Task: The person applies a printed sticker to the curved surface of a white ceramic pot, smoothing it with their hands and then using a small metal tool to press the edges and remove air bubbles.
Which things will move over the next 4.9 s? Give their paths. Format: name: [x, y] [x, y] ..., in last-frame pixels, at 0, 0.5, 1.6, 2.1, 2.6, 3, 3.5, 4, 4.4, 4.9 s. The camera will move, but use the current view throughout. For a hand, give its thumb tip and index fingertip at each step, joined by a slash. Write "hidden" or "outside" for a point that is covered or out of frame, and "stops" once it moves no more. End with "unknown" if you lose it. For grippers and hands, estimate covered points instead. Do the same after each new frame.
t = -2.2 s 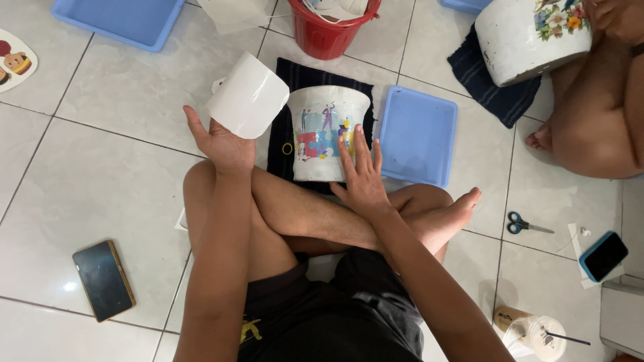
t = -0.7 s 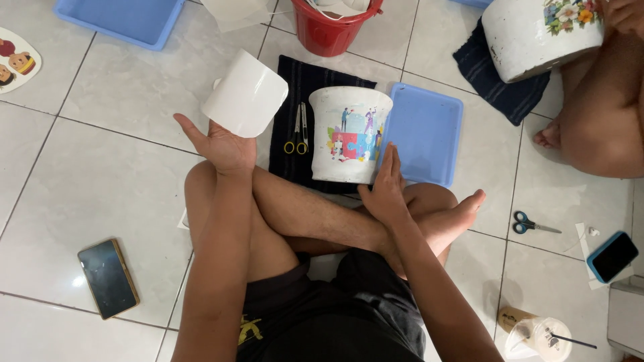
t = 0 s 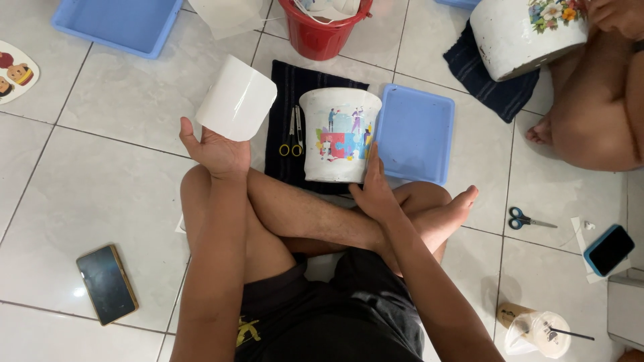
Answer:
glossy white sticker backing sheet: [236, 99] [236, 98] [237, 97] [255, 102] [257, 100] [257, 92] [263, 100] [268, 95] [268, 107] [292, 113]
left hand: [185, 117]/[207, 92] [182, 118]/[206, 90] [180, 118]/[205, 86] [192, 110]/[229, 81] [194, 109]/[232, 79] [199, 98]/[231, 75] [212, 93]/[236, 83] [220, 87]/[248, 78] [269, 107]/[258, 89] [280, 103]/[274, 95]
right hand: [353, 183]/[377, 142] [340, 179]/[348, 140] [338, 169]/[355, 132] [333, 172]/[342, 136] [331, 172]/[339, 137] [330, 169]/[337, 136] [326, 171]/[327, 141] [325, 175]/[331, 142] [357, 161]/[358, 137] [413, 163]/[404, 146]

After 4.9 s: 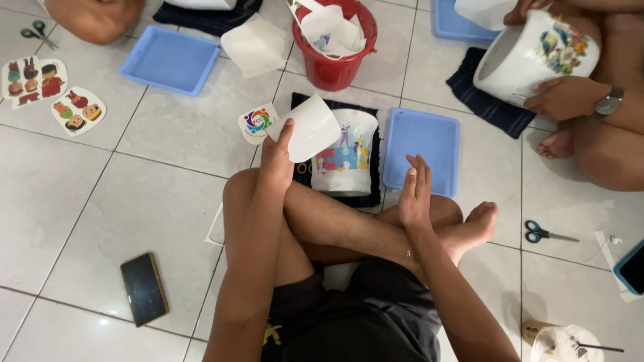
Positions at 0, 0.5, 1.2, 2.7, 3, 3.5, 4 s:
glossy white sticker backing sheet: [306, 129] [333, 104] [323, 95] [330, 33] [343, 10] [351, 25] [335, 35]
left hand: [296, 119]/[292, 115] [269, 113]/[312, 94] [258, 106]/[305, 81] [302, 11]/[304, 14] outside/[311, 1] outside/[338, 22] [308, 118]/[311, 124]
right hand: [413, 168]/[406, 156] [462, 176]/[440, 168] [440, 173]/[419, 166] [389, 160]/[382, 155] [382, 156]/[379, 155] [387, 155]/[387, 154] [385, 164]/[385, 163]

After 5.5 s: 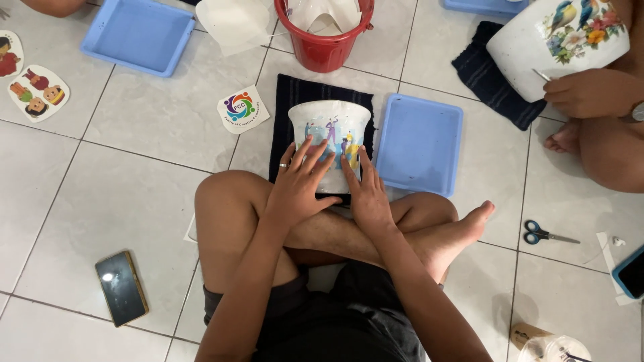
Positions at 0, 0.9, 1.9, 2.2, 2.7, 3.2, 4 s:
left hand: [339, 200]/[334, 156] [336, 196]/[328, 163] [337, 196]/[326, 147] [337, 196]/[325, 148] [341, 192]/[330, 144] [324, 118]/[321, 99] [299, 140]/[293, 142]
right hand: [359, 182]/[342, 156] [343, 127]/[380, 94] [332, 117]/[368, 79] [340, 115]/[376, 82] [330, 121]/[363, 77] [342, 112]/[341, 102] [373, 109]/[360, 107]

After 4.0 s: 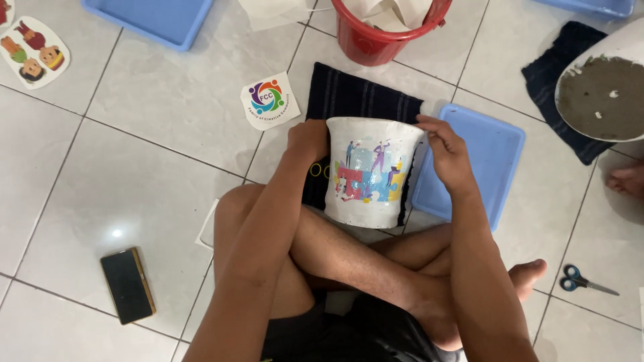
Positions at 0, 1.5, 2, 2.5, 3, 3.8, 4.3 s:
left hand: [331, 143]/[323, 144] [381, 147]/[383, 112] [376, 148]/[378, 120] [372, 150]/[373, 124] stops
right hand: [432, 132]/[415, 126] [381, 147]/[403, 115] [384, 146]/[402, 112] [389, 143]/[400, 111] [390, 147]/[399, 109] [398, 144]/[396, 115] [392, 160]/[411, 107]

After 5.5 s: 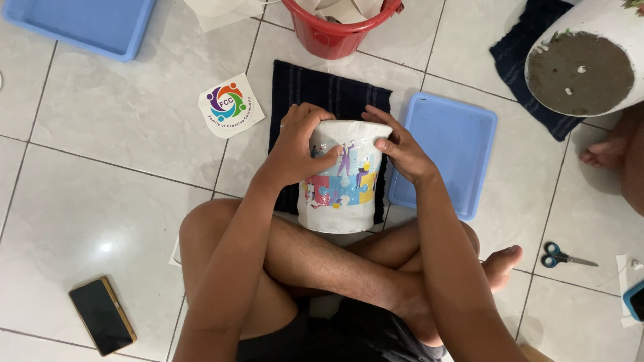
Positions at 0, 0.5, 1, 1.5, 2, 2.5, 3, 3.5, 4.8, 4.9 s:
white ceramic pot with puzzle sticker: [341, 176] [341, 176] [342, 177] [341, 176] [340, 177] [337, 175] [363, 179] [351, 176] [372, 191] [367, 186]
slim metal craft knife: hidden hidden hidden hidden hidden hidden [304, 143] hidden [466, 154] [459, 151]
left hand: [337, 154]/[334, 127] [337, 153]/[333, 127] [337, 154]/[333, 127] [338, 153]/[334, 126] [338, 153]/[334, 127] [272, 120]/[263, 120] [300, 136]/[294, 131] [308, 142]/[304, 128] [377, 149]/[394, 128] [373, 143]/[390, 121]
right hand: [373, 141]/[368, 106] [393, 125]/[402, 115] [357, 153]/[384, 110] [357, 146]/[390, 98] [366, 142]/[395, 96] [396, 117]/[365, 117] [429, 121]/[421, 149] [428, 116]/[395, 114] [487, 163]/[478, 162] [482, 157]/[471, 158]

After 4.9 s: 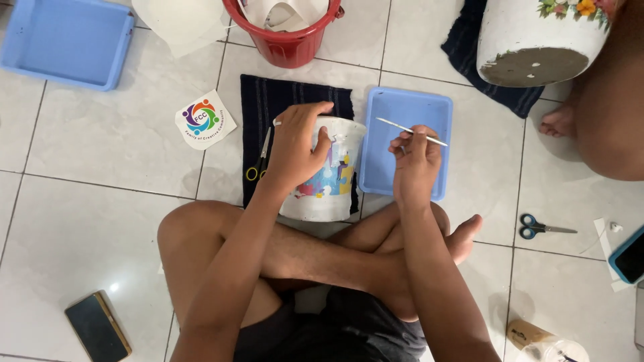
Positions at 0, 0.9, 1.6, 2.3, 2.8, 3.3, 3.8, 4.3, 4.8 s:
white ceramic pot with puzzle sticker: [322, 169] [298, 166] [297, 167] [296, 165] [295, 163] [297, 160] [294, 161] [300, 156] [312, 167]
slim metal craft knife: [412, 132] [367, 143] [362, 145] [391, 133] [401, 132] [442, 124] [403, 131] [428, 132] [441, 141]
left hand: [322, 129]/[332, 107] [291, 136]/[293, 110] [291, 137]/[292, 114] [306, 135]/[286, 113] [297, 134]/[288, 113] [306, 123]/[298, 109] [307, 132]/[287, 110] [310, 116]/[323, 92] [297, 134]/[306, 126]
right hand: [422, 130]/[413, 132] [363, 132]/[364, 140] [352, 135]/[360, 140] [393, 122]/[393, 130] [402, 119]/[403, 129] [447, 111]/[442, 125] [404, 111]/[401, 126] [450, 119]/[427, 128] [457, 140]/[434, 134]

